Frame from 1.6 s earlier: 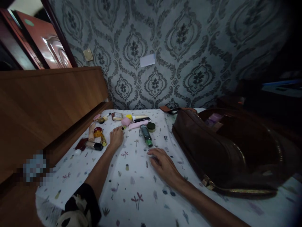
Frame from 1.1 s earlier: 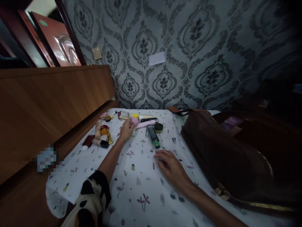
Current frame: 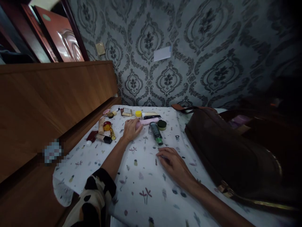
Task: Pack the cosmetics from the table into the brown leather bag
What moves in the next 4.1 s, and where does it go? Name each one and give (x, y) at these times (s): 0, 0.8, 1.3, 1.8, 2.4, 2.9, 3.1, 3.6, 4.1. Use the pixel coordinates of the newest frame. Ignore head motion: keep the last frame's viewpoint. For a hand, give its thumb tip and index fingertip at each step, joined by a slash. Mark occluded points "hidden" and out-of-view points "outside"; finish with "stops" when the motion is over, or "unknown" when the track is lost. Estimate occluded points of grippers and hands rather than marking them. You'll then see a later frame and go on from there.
round pink jar: (138, 125) (138, 125) (136, 127) (136, 127) (136, 127) (136, 127) (139, 126) (145, 131) hidden
amber perfume bottle with red top: (107, 126) (107, 126) (111, 124) (116, 122) (117, 124) (118, 126) stops
left hand: (142, 125)/(140, 122) (138, 122)/(136, 117) (116, 125)/(112, 118) (123, 125)/(126, 121) (122, 124)/(119, 121) (129, 120)/(126, 115) (140, 124)/(137, 118) (149, 130)/(144, 130) (150, 137)/(146, 136)

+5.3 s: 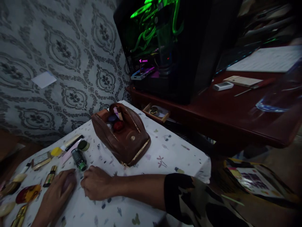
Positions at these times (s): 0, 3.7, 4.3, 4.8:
round pink jar: (70, 181) (56, 189) stops
left hand: (74, 179)/(74, 172) (107, 154)/(112, 137) stops

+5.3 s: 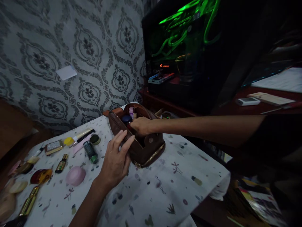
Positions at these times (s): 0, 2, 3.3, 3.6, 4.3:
right hand: (136, 135)/(133, 131) (128, 129)/(132, 121) (138, 135)/(138, 131) unknown

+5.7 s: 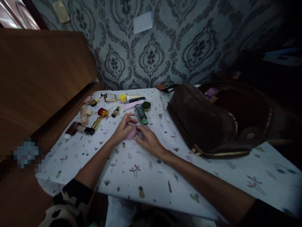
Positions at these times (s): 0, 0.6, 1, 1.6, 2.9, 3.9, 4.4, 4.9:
round pink jar: (132, 132) (136, 137) (141, 133) (142, 136) (147, 132) (148, 128) (174, 118) (191, 121)
left hand: (135, 124)/(135, 116) (136, 119)/(143, 120) (141, 121)/(144, 125) (150, 139)/(146, 123) (146, 131)/(144, 122) (148, 135)/(143, 121) (173, 131)/(163, 108) (191, 110)/(188, 99)
right hand: (134, 138)/(133, 128) (132, 144)/(133, 130) (136, 139)/(142, 128) (142, 144)/(142, 129) (141, 138)/(146, 124) (144, 136)/(148, 119) (176, 128)/(176, 107) (212, 117)/(185, 118)

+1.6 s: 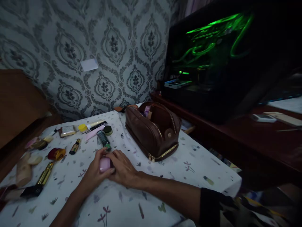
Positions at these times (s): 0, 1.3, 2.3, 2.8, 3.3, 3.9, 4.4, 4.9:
round pink jar: (105, 165) (108, 158) (108, 154) (121, 140) (129, 140) (165, 103) (162, 121) (163, 131)
left hand: (112, 166)/(107, 149) (105, 159)/(104, 149) (109, 162)/(103, 148) (123, 151)/(111, 133) (120, 135)/(124, 123) (172, 141)/(170, 135) (165, 150)/(176, 143) (167, 149)/(176, 143)
right hand: (106, 174)/(103, 157) (101, 170)/(105, 151) (104, 166)/(105, 145) (119, 150)/(116, 132) (131, 137)/(124, 139) (166, 101)/(160, 104) (162, 130)/(159, 119) (164, 134)/(165, 130)

